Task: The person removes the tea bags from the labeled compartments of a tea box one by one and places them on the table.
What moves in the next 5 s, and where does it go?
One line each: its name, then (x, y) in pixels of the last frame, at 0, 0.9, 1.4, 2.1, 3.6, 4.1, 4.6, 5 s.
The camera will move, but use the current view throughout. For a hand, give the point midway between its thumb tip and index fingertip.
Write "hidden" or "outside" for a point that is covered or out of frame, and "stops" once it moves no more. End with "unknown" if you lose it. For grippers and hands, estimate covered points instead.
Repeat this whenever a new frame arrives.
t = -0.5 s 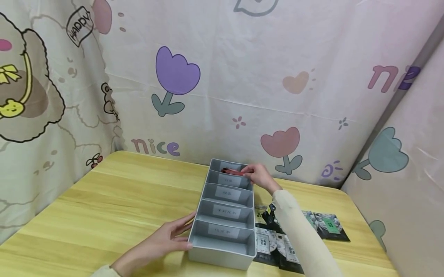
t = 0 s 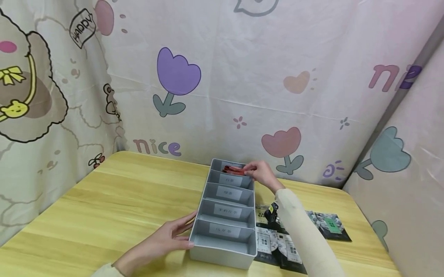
red and black tea bag packet: (236, 170) (241, 163) (249, 183) (255, 205) (303, 231) (323, 245) (330, 254) (327, 257)
right hand: (240, 173) (251, 161) (256, 173) (259, 194) (306, 218) (324, 232) (332, 243) (331, 249)

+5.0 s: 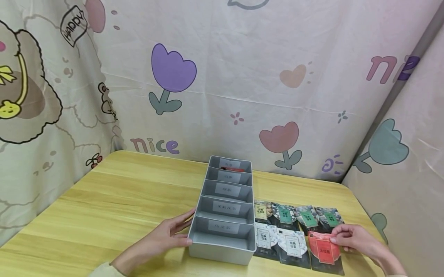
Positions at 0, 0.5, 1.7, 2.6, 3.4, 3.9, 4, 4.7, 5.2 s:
red and black tea bag packet: (325, 252) (315, 250) stops
red and black tea bag packet: (232, 169) (232, 169) (232, 169) (232, 169) (232, 169) (234, 166) (236, 165) (236, 164) (245, 177)
right hand: (330, 243) (329, 237) (285, 195) (241, 169) (237, 172) (240, 164) (241, 162) (243, 153) (253, 166)

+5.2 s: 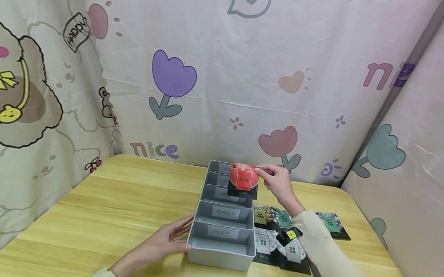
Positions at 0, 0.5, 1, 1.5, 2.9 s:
red and black tea bag packet: (243, 181) (253, 196) (256, 201) (258, 202) (350, 240)
right hand: (252, 170) (260, 185) (263, 192) (265, 192) (354, 228)

